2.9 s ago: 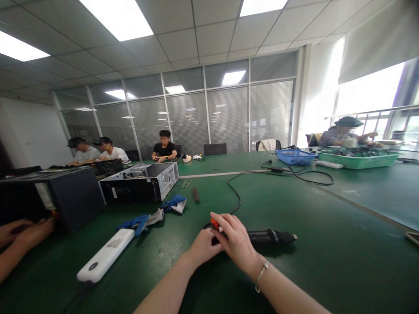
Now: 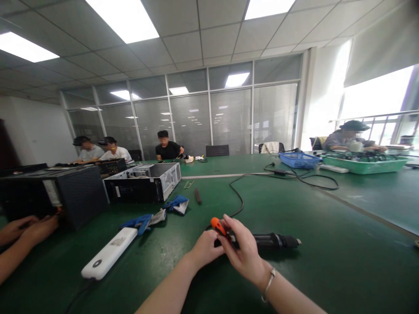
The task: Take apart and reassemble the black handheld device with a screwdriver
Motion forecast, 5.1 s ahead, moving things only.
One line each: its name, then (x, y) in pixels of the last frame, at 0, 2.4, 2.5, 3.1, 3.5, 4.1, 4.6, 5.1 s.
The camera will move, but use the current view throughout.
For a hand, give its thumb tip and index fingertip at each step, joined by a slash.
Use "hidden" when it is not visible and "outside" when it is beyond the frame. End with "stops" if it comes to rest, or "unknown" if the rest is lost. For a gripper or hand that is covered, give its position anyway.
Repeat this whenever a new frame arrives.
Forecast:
orange and black screwdriver: (223, 230) (236, 265) stops
black corded electric driver body: (257, 240) (364, 222) (365, 222) (362, 220) (363, 222) stops
left hand: (228, 247)/(230, 244) (237, 268)/(233, 263) (239, 275)/(237, 267) (238, 272)/(237, 265) stops
right hand: (224, 239)/(224, 218) (356, 221)/(364, 228) (357, 221)/(364, 227) (357, 218)/(361, 221) unknown

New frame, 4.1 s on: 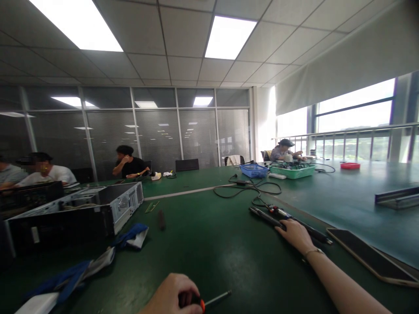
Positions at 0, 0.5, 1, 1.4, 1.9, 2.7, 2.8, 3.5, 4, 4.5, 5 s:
orange and black screwdriver: (202, 304) (202, 306) (202, 305) (202, 306) outside outside stops
black corded electric driver body: (302, 226) (302, 226) (302, 226) (302, 226) (302, 226) (302, 226) (302, 226) (302, 226) (302, 226) (302, 226) (261, 237)
black plastic casing half: (273, 221) (272, 221) (269, 222) (270, 223) (264, 224) (209, 267) (209, 268) (208, 275) (208, 276) (208, 278) (212, 281)
left hand: outside/(199, 303) outside/(199, 304) outside/(200, 304) outside/(200, 304) outside (191, 296)/(188, 260) (191, 298)/(187, 264) (191, 299)/(189, 275) (190, 300)/(190, 275) (190, 302)/(190, 277) (193, 308)/(191, 279)
right hand: (276, 226)/(280, 224) (278, 226)/(278, 219) (274, 228)/(277, 223) (275, 229)/(279, 225) (271, 230)/(274, 228) (225, 267)/(219, 258) (225, 268)/(220, 259) outside outside unknown

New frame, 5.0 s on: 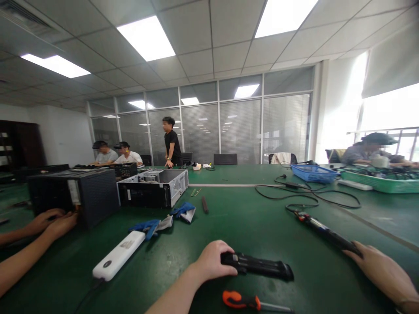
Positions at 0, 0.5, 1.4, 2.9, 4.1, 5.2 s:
black corded electric driver body: (314, 245) (267, 242) (264, 244) (258, 239) stops
black plastic casing half: (257, 266) (258, 266) (257, 261) (249, 237) stops
left hand: (239, 279)/(236, 256) (238, 279)/(237, 257) (238, 274)/(238, 250) (229, 244)/(232, 230) (231, 246)/(235, 234) (232, 247)/(235, 232)

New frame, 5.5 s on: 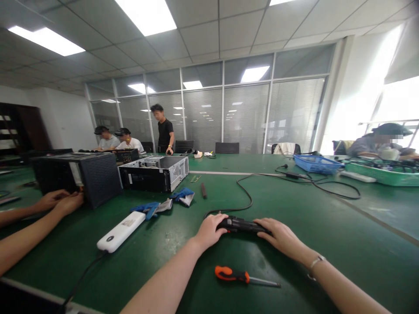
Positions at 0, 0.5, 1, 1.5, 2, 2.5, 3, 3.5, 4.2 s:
orange and black screwdriver: (245, 277) (245, 277) (225, 252) (255, 216) (246, 224) (241, 226) stops
black corded electric driver body: (250, 227) (252, 236) (259, 236) stops
black plastic casing half: (243, 224) (246, 233) (246, 233) (242, 232) (237, 232) stops
left hand: (226, 231)/(230, 218) (231, 245)/(232, 226) stops
right hand: (259, 232)/(253, 222) (261, 241)/(254, 229) (231, 245)/(222, 231) (253, 222)/(264, 202) (246, 230)/(246, 212) (241, 231)/(238, 214) stops

